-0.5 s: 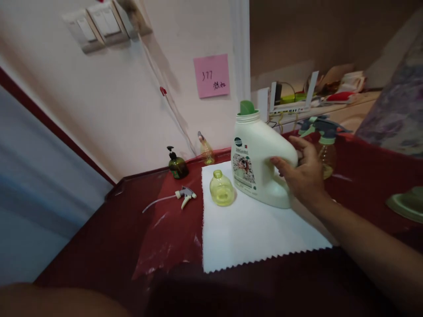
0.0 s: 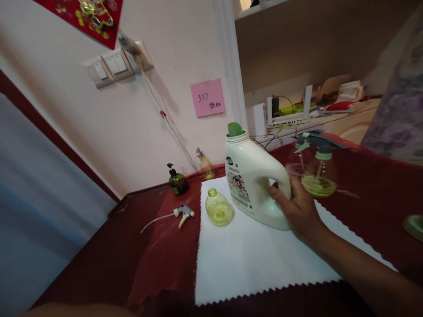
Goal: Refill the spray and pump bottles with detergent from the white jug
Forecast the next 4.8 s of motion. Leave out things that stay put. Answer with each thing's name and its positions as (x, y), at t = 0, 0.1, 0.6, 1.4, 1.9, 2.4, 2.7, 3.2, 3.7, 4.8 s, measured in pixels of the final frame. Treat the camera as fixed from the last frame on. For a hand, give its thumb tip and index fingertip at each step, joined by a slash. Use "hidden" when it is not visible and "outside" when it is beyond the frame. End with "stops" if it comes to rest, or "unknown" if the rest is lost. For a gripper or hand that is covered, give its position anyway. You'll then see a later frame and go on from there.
white detergent jug: (256, 183) (257, 182) (262, 184) (258, 183) (253, 166) stops
grey and green trigger spray head: (184, 211) (184, 211) (184, 211) (186, 211) (187, 210) (165, 187) (116, 144) (176, 146) (202, 170) (205, 183)
right hand: (271, 187)/(274, 179) (272, 187)/(277, 175) (269, 186)/(273, 187) (269, 187)/(275, 187) (263, 168)/(272, 174) (271, 179)/(285, 167) (219, 216)/(228, 189) (220, 219)/(221, 193) stops

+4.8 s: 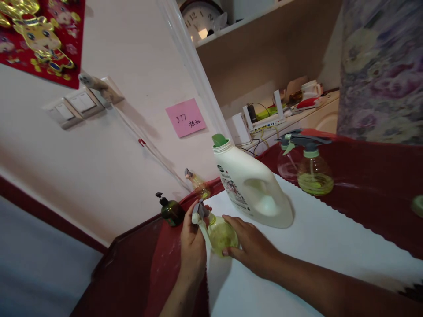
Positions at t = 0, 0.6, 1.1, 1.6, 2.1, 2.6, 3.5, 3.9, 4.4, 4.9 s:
round yellow spray bottle: (222, 236) (222, 239) (224, 239) (224, 238) (224, 241) (222, 246) (219, 247) (220, 246) (220, 246) (222, 243)
left hand: (206, 216)/(196, 201) (204, 214)/(196, 202) (220, 224)/(210, 209) (221, 225)/(212, 210) (217, 221)/(211, 210) (209, 220)/(213, 213) (215, 219)/(213, 212) (214, 220)/(212, 211) (212, 220)/(213, 210) (210, 219)/(213, 212)
right hand: (228, 251)/(221, 217) (203, 215)/(188, 214) (207, 217)/(197, 214) (208, 217)/(205, 216) (208, 218)/(205, 215) (210, 217)/(204, 216) (211, 217)/(207, 218) (210, 218)/(207, 218) (209, 218)/(205, 218) (206, 219)/(199, 217)

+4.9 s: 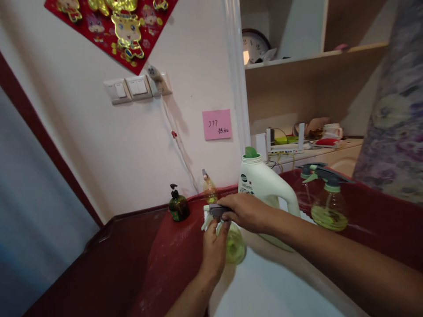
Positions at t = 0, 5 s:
round yellow spray bottle: (234, 245) (363, 241)
grey and green trigger spray head: (216, 212) (367, 198)
dark green pump bottle: (178, 208) (201, 204)
black pump head with tube: (174, 191) (188, 182)
left hand: (227, 219)/(228, 214) (209, 202)/(197, 192)
right hand: (224, 217)/(217, 214) (246, 303)/(240, 262)

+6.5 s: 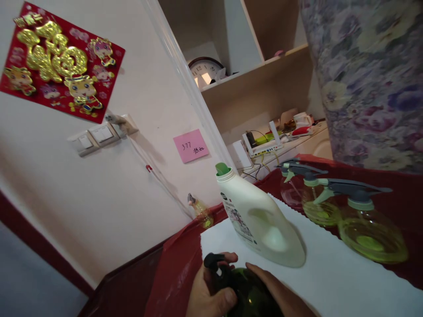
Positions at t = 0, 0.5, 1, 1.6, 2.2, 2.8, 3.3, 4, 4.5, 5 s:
white detergent jug: (260, 219) (260, 219) (260, 219) (260, 219) (260, 219) (260, 219) (256, 222) (277, 264) (266, 268) (264, 262)
dark green pump bottle: (251, 294) (256, 302) (259, 308) (261, 316) (259, 310) (227, 269) (220, 262) stops
black pump head with tube: (216, 266) (217, 261) (186, 245) (177, 247) (189, 268) (185, 273) stops
left hand: (231, 294)/(230, 262) (222, 284)/(226, 256) (181, 251)/(185, 238) (178, 252)/(181, 242) (193, 268)/(194, 252) (242, 301)/(222, 240) (227, 272)/(210, 240) (228, 273)/(211, 242) (227, 271)/(210, 242) (228, 272)/(213, 246)

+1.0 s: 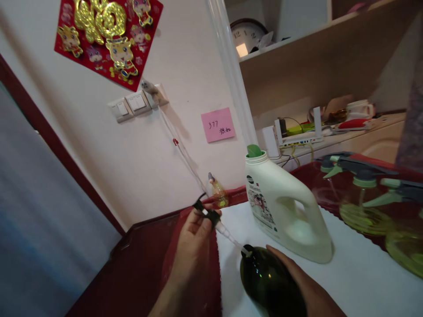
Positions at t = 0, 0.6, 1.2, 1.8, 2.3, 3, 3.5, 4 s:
white detergent jug: (286, 208) (286, 208) (286, 208) (286, 208) (281, 208) (318, 250) (303, 251) (295, 245)
dark green pump bottle: (270, 282) (271, 288) (269, 283) (245, 242) (234, 236) stops
black pump head with tube: (208, 213) (194, 214) (202, 234) (198, 237) stops
left hand: (208, 216)/(208, 207) (196, 219)/(199, 211) (207, 235)/(209, 222) (258, 271)/(241, 217) (240, 245)/(225, 216) (241, 246)/(227, 217) (241, 245)/(226, 217) (242, 245)/(229, 221)
right hand: (275, 306)/(265, 247) outside/(266, 249) outside/(265, 247) (279, 292)/(274, 237) (285, 193)/(293, 178) (290, 210)/(289, 186) (281, 228)/(267, 195) (274, 224)/(264, 199)

